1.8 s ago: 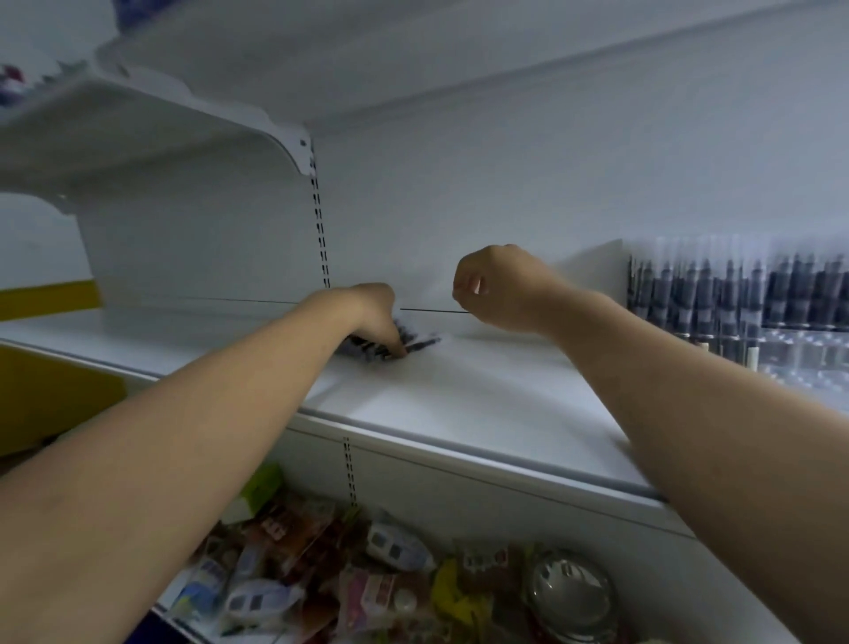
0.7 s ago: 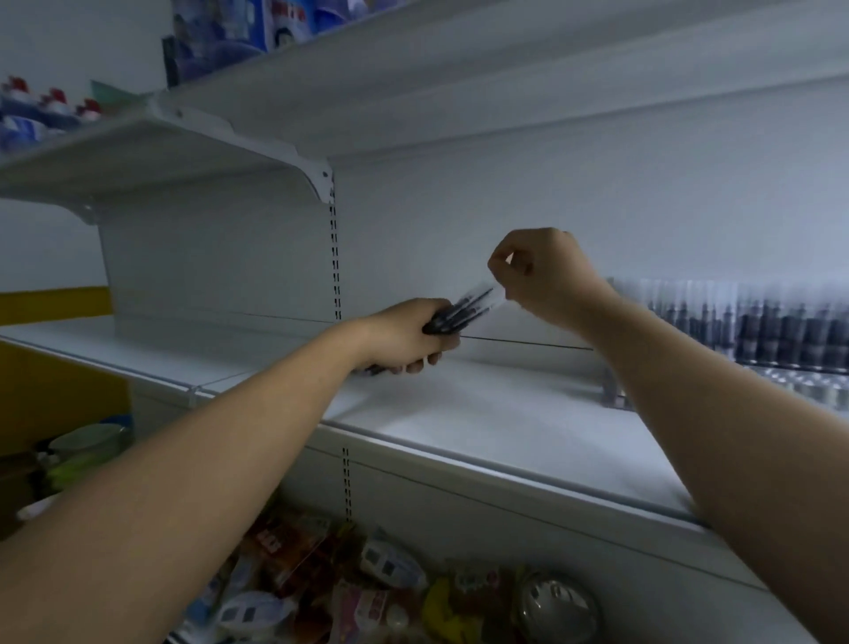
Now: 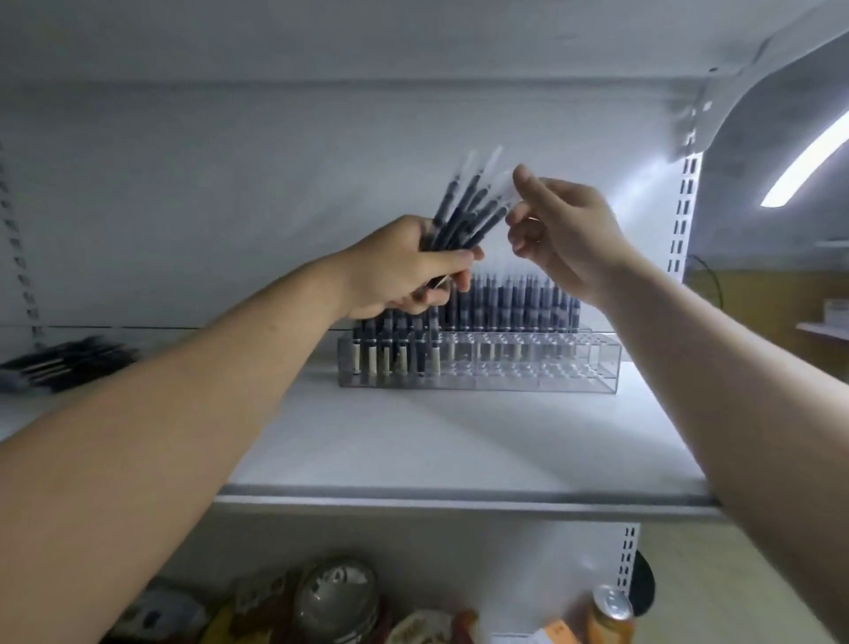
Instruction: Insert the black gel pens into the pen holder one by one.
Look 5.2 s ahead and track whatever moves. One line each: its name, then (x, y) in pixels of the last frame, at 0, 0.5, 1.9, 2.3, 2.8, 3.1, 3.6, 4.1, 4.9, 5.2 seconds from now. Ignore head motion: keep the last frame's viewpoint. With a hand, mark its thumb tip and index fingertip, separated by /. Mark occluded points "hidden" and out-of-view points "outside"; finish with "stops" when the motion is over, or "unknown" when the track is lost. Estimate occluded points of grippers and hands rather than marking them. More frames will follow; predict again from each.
bunch of black gel pens: (455, 226) (433, 239) (429, 231) (427, 245) (418, 238) (407, 222) (416, 223) (419, 226) (423, 237) (419, 225)
black gel pen: (484, 228) (494, 233) (451, 326) hidden hidden hidden hidden hidden hidden hidden
black gel pen: hidden hidden hidden (451, 247) (497, 243) (488, 262) (458, 298) (452, 319) hidden hidden
black gel pen: hidden hidden hidden hidden hidden hidden hidden hidden (492, 239) (488, 257)
left hand: (468, 259)/(468, 266) (448, 270)/(454, 289) (431, 240)/(436, 261) (441, 259)/(441, 271) (429, 251)/(438, 269) (417, 232)/(428, 253) (421, 238)/(434, 258) (421, 245)/(437, 259) (432, 252)/(445, 272) (426, 241)/(433, 272)
right hand: (512, 179)/(509, 210) (513, 214)/(505, 222) (455, 323)/(462, 332) (480, 240)/(476, 242) (525, 219)/(513, 223) (511, 228)/(507, 226) (467, 267)/(463, 265) (454, 301)/(458, 302) (509, 216)/(497, 220) (503, 227)/(491, 227)

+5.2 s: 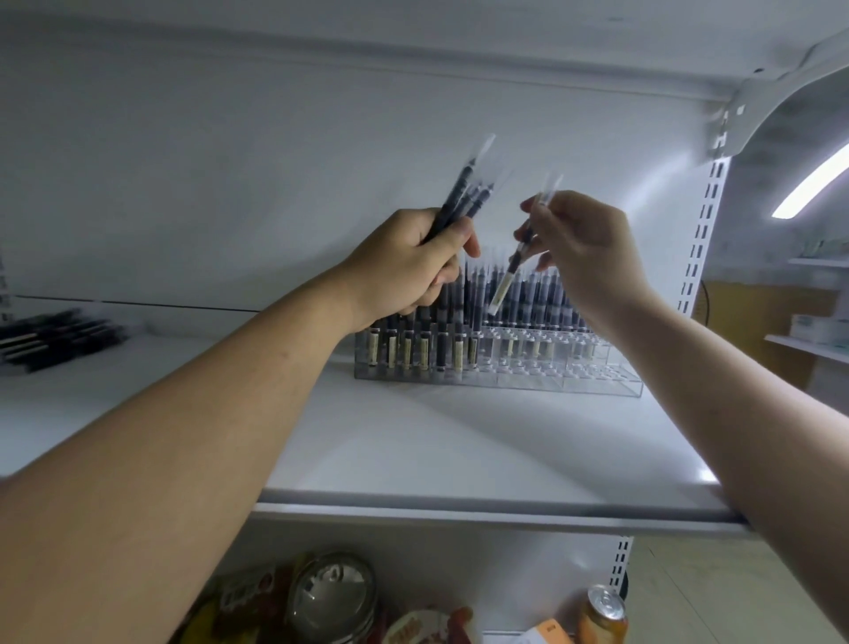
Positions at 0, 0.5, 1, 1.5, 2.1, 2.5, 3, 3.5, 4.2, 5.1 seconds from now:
bunch of black gel pens: (455, 207) (458, 207) (459, 212) (466, 227) (464, 221) (462, 212) (465, 217) (472, 227) hidden hidden
black gel pen: (523, 247) (485, 295) (479, 313) stops
black gel pen: hidden hidden hidden (504, 233) (515, 259) (503, 277) (491, 308) hidden hidden hidden
black gel pen: hidden hidden hidden hidden hidden hidden hidden (488, 223) (516, 264) (493, 311)
left hand: (461, 224)/(465, 259) (458, 223)/(457, 262) (462, 234)/(467, 268) (472, 251)/(478, 283) (468, 234)/(462, 275) (466, 228)/(459, 270) (465, 238)/(466, 265) (474, 251)/(482, 279) (487, 258)/(478, 288) (487, 260)/(473, 287)
right hand: (539, 216)/(524, 216) (491, 262)/(488, 273) (494, 261)/(491, 260) (523, 217)/(514, 233) (527, 233)/(525, 235) (509, 254)/(508, 262) (491, 290)/(497, 303) (503, 235)/(500, 233) (534, 232)/(529, 234) (498, 294)/(507, 292)

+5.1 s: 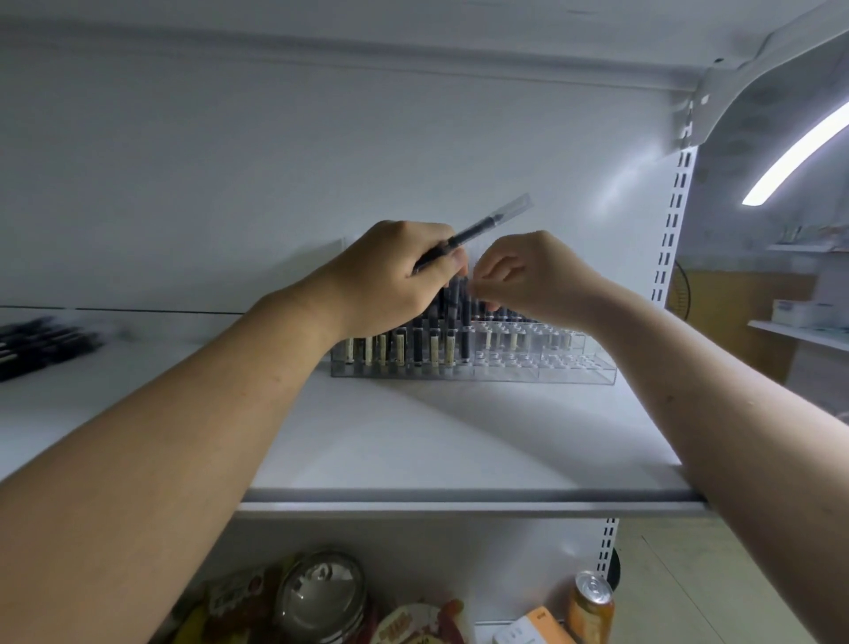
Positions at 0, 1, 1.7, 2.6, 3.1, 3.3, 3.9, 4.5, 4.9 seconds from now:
black gel pen: (459, 239) (506, 244) (469, 309) hidden hidden hidden hidden hidden hidden
bunch of black gel pens: hidden hidden hidden (2, 340) outside outside (16, 356) (33, 288) (255, 163)
left hand: (456, 254)/(445, 281) (477, 272)/(469, 205) (471, 268)/(460, 204) (132, 255)/(115, 228) (47, 369)/outside (56, 365)/outside (59, 368)/(36, 347) (51, 320)/(52, 333) (279, 206)/(283, 215)
right hand: (471, 288)/(480, 286) (508, 199)/(512, 222) (467, 284)/(474, 296) (125, 205)/(155, 178) (78, 290)/(93, 290) (95, 288)/(110, 297) (100, 305)/(111, 318) (106, 223)/(121, 246) (370, 145)/(382, 171)

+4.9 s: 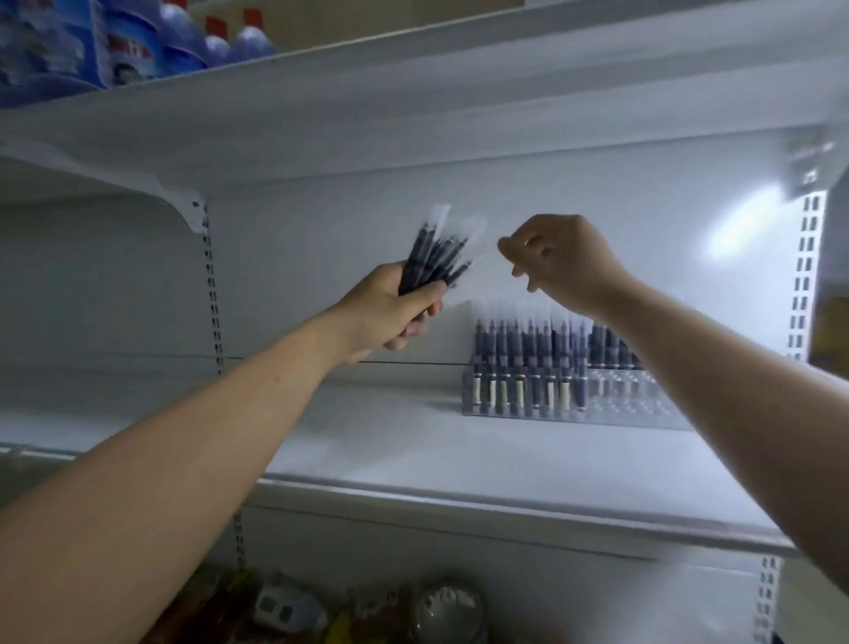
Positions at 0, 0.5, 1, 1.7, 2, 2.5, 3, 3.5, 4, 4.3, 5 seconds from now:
bunch of black gel pens: (427, 266) (594, 274) (581, 292) (570, 297) stops
black gel pen: hidden (611, 283) (585, 318) (637, 305) (628, 313) (613, 325) (600, 354) hidden hidden hidden hidden
black gel pen: hidden hidden hidden hidden hidden hidden hidden (596, 301) (611, 297) (640, 301) (605, 352)
left hand: (437, 289)/(436, 293) (599, 291)/(591, 308) (587, 305)/(586, 323) (578, 315)/(587, 312) (579, 314)/(586, 318) (577, 313)/(581, 324) (575, 317)/(584, 325) (578, 315)/(584, 321) (581, 318)/(578, 336) (579, 312)/(580, 330) (573, 302)/(580, 322)
right hand: (504, 241)/(511, 257) (625, 248)/(616, 282) (603, 298)/(597, 307) (646, 278)/(639, 283) (635, 291)/(628, 295) (620, 295)/(618, 304) (600, 337)/(610, 350) (620, 299)/(615, 303) (631, 279)/(623, 291) (651, 271)/(644, 282) (602, 328)/(621, 344)

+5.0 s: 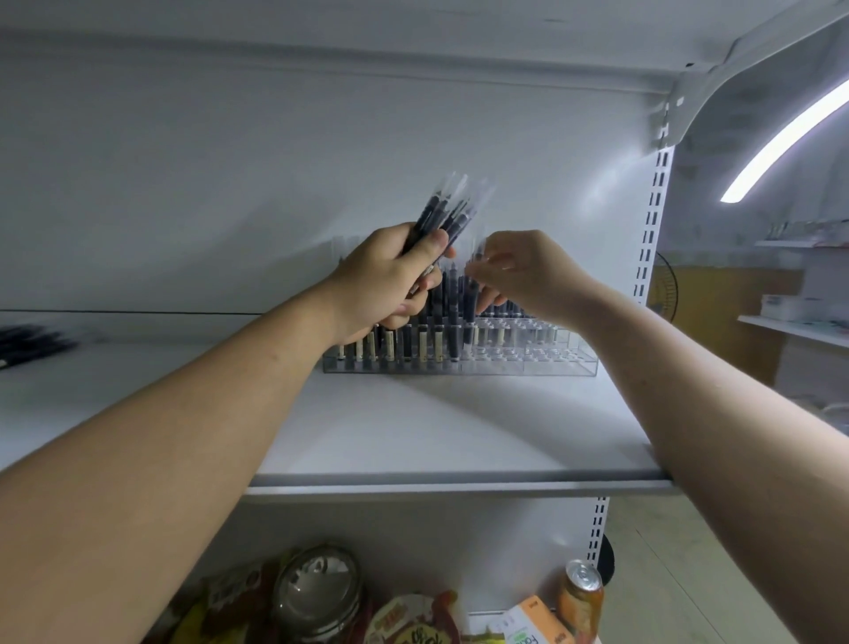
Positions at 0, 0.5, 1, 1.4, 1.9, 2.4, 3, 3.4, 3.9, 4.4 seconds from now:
black gel pen: hidden hidden (485, 227) (491, 262) (474, 296) (473, 305) stops
black gel pen: hidden hidden hidden hidden hidden hidden (483, 226) (501, 254) (483, 297) hidden
left hand: (438, 235)/(447, 260) (442, 245)/(446, 261) (440, 241)/(444, 251) (438, 237)/(441, 252) (433, 239)/(428, 259) (431, 249)/(425, 266) (440, 246)/(446, 256) (442, 244)/(446, 262) (433, 240)/(450, 257) (438, 244)/(454, 254)
right hand: (470, 269)/(488, 286) (484, 252)/(490, 255) (512, 210)/(502, 216) (508, 230)/(496, 235) (481, 269)/(484, 282) (475, 285)/(489, 298) (513, 201)/(509, 209) (516, 212)/(511, 216) (483, 264)/(478, 269) (509, 224)/(503, 223)

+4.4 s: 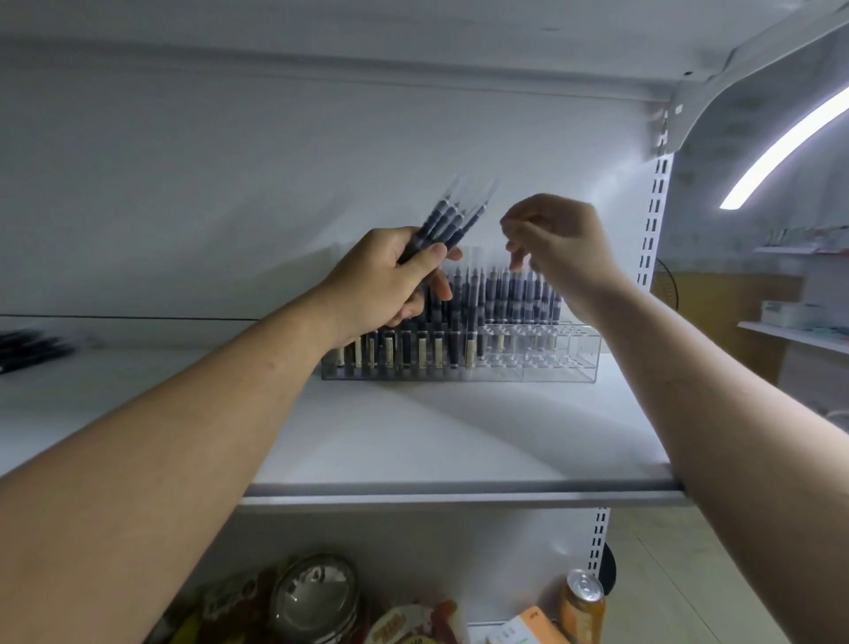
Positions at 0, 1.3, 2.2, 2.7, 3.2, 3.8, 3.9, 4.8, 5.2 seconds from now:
black gel pen: (464, 228) (486, 303) hidden hidden hidden hidden hidden hidden hidden
black gel pen: hidden (456, 233) (498, 231) (499, 269) (488, 299) (489, 309) stops
black gel pen: hidden hidden hidden (451, 224) (456, 232) (460, 233) (462, 230) (510, 263) (500, 296)
left hand: (437, 250)/(453, 261) (434, 255)/(452, 274) (441, 256)/(455, 276) (434, 247)/(452, 263) (432, 252)/(452, 265) (435, 253)/(450, 272) (437, 252)/(452, 273) (445, 244)/(458, 249) (444, 238)/(452, 237)
right hand: (509, 231)/(502, 230) (493, 290)/(501, 302) (520, 207)/(511, 214) (505, 240)/(502, 250) (491, 273)/(498, 282) (489, 268)/(490, 263) (492, 246)/(487, 235) (520, 231)/(517, 235) (499, 263)/(498, 268)

